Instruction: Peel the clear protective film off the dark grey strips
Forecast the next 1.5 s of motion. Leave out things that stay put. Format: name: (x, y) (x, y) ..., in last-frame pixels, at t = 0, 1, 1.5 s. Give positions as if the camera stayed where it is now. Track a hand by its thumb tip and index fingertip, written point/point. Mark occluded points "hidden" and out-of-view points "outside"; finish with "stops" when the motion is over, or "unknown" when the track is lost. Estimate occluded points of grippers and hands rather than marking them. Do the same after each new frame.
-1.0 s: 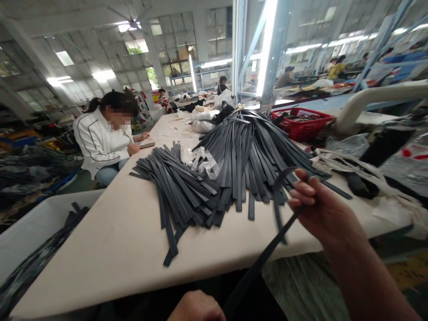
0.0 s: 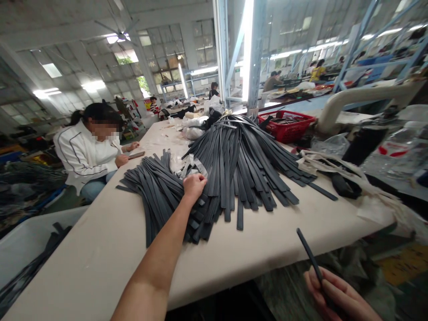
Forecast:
dark grey strip: (326, 290) (215, 259) (233, 246)
clear plastic film sleeve: (196, 168) (187, 224) (208, 238)
left hand: (207, 179)/(205, 180) (182, 210)/(190, 211) (211, 264)/(213, 258)
right hand: (311, 273)/(308, 292) (194, 253)/(188, 257) (204, 217)/(200, 221)

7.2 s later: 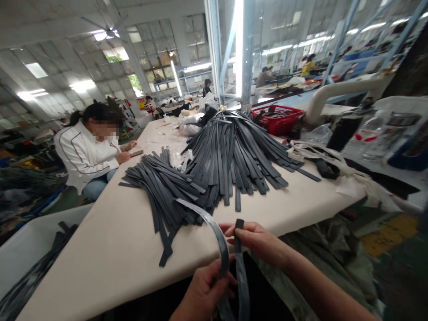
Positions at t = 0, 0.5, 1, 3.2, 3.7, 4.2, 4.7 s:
dark grey strip: (231, 312) (227, 301) outside hidden (400, 203) outside hidden
clear plastic film sleeve: (225, 290) (220, 287) outside hidden (400, 203) outside hidden
left hand: (231, 276)/(236, 266) (177, 216)/(187, 210) (223, 231)/(229, 230) unknown
right hand: (235, 226)/(227, 235) (219, 278)/(213, 287) (225, 212)/(213, 213) outside (411, 218)/(411, 213) outside/(418, 202) (207, 210)/(203, 205)

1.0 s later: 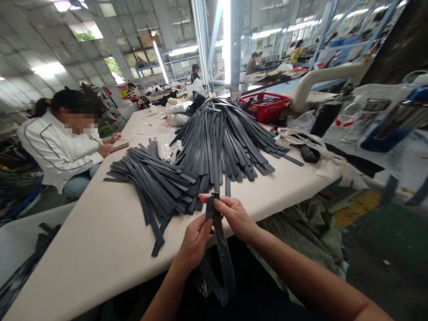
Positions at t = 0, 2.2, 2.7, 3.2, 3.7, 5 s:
dark grey strip: (224, 299) hidden (368, 180) (400, 183) hidden hidden
clear plastic film sleeve: (224, 299) hidden (368, 180) (400, 183) hidden hidden
right hand: (214, 199)/(203, 201) outside (375, 192)/(375, 189) (408, 197)/(382, 178) (198, 199)/(193, 194) unknown

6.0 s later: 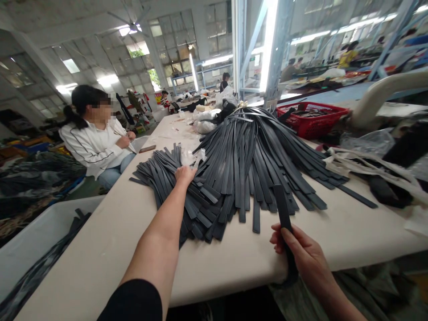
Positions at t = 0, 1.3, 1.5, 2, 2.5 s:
dark grey strip: (292, 266) (239, 279) (237, 274) (264, 310) outside
clear plastic film sleeve: (196, 159) (206, 217) (201, 213) (193, 212) (196, 211)
left hand: (197, 168)/(194, 168) (211, 266)/(214, 253) (217, 275)/(222, 270) (201, 248)/(202, 253) (209, 239)/(211, 242)
right hand: (280, 229)/(272, 229) (208, 236)/(203, 241) (207, 241)/(201, 246) (241, 283)/(240, 301) (246, 303)/outside

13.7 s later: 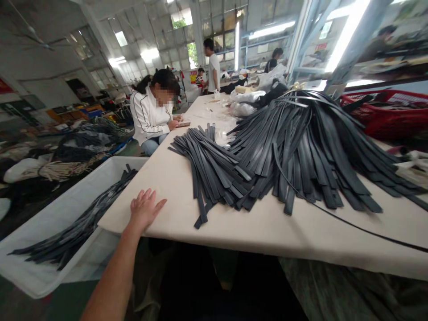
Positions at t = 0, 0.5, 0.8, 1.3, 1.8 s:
left hand: (163, 200)/(155, 192) (168, 184)/(168, 189) (155, 182)/(154, 185) (200, 156)/(201, 156) (230, 146)/(227, 146)

